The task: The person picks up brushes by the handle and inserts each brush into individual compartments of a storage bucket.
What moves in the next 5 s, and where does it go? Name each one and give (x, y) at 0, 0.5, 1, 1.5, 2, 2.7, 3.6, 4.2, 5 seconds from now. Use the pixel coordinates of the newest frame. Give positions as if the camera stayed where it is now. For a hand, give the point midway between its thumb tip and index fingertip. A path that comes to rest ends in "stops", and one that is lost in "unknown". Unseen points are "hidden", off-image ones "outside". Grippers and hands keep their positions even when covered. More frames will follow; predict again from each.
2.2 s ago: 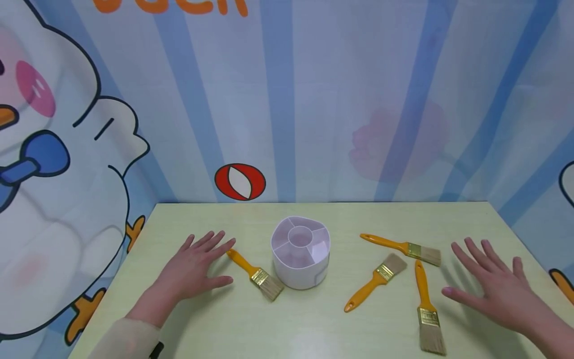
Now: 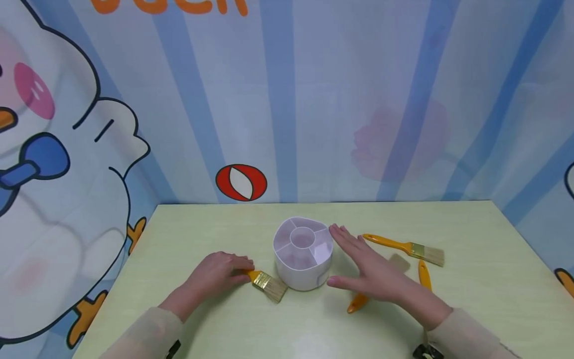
orange-handled paintbrush: (255, 277) (254, 277) (253, 281) (241, 277) (231, 260) (244, 225) (279, 193) (285, 201) (291, 212)
left hand: (254, 266) (254, 268) (251, 270) (240, 270) (231, 255) (244, 225) (276, 195) (282, 203) (289, 215)

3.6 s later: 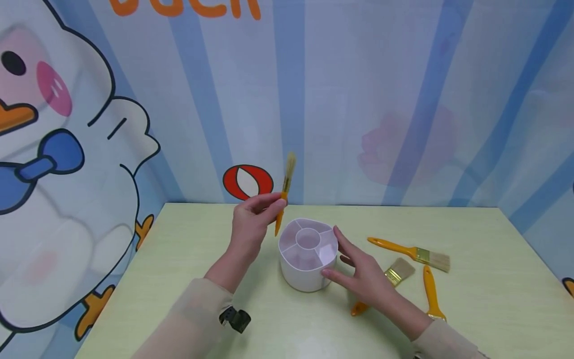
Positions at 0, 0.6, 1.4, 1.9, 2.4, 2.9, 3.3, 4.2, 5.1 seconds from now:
orange-handled paintbrush: (285, 193) (291, 202) (297, 213) (300, 219) (295, 227) (292, 231) stops
orange-handled paintbrush: (391, 276) (391, 276) (391, 276) (391, 276) (391, 276) (391, 276) (391, 276) (391, 276) (382, 286)
left hand: (283, 196) (289, 204) (295, 216) (298, 222) (294, 221) (283, 221) (276, 230) (284, 242) (287, 244)

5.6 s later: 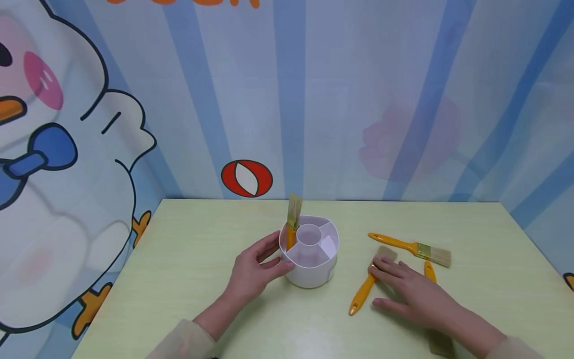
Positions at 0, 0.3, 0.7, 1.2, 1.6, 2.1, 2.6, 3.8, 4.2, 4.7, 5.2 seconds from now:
orange-handled paintbrush: (372, 278) (361, 273) (360, 272) (356, 273) (364, 275) (370, 274) (371, 273) (372, 267) stops
right hand: (362, 276) (354, 272) (351, 265) (345, 263) (350, 267) (356, 266) (360, 267) (367, 268) (372, 264) (369, 263) (367, 260)

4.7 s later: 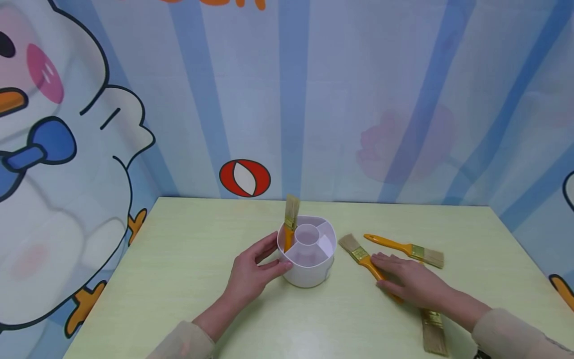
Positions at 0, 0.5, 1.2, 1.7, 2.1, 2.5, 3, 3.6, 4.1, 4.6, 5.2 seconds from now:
orange-handled paintbrush: (370, 264) (368, 264) (366, 263) (366, 261) (371, 261) (374, 243) (357, 226) (334, 209) (324, 204) (314, 201) (304, 208)
right hand: (365, 263) (363, 260) (360, 258) (360, 256) (366, 255) (369, 242) (352, 224) (330, 210) (320, 204) (312, 201) (305, 210)

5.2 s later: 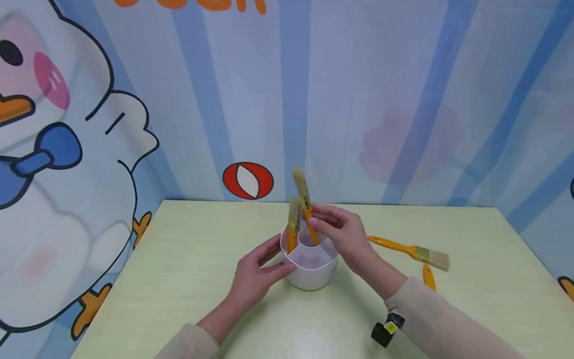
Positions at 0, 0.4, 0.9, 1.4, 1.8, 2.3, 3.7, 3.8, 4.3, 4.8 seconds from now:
orange-handled paintbrush: (307, 209) (306, 218) (302, 231) (307, 238) stops
orange-handled paintbrush: (412, 251) (412, 251) (412, 251) (412, 251) (412, 251) (412, 251) (412, 251) (412, 251) (410, 247) (398, 238)
right hand: (308, 211) (306, 220) (300, 222) (319, 224) (344, 226) (367, 234) (401, 262) (400, 262) (387, 254) (379, 245)

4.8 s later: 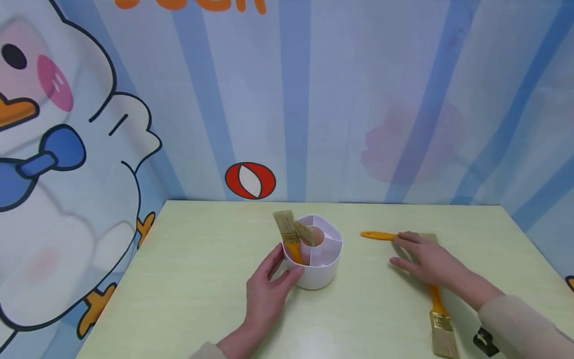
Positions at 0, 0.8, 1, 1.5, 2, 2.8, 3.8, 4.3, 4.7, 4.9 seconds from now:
orange-handled paintbrush: (399, 237) (382, 237) (383, 236) (376, 243) (385, 254) (383, 257) (382, 260) stops
right hand: (382, 244) (372, 242) (369, 238) (362, 245) (369, 252) (368, 251) (377, 259) (373, 262) (380, 257) (378, 256)

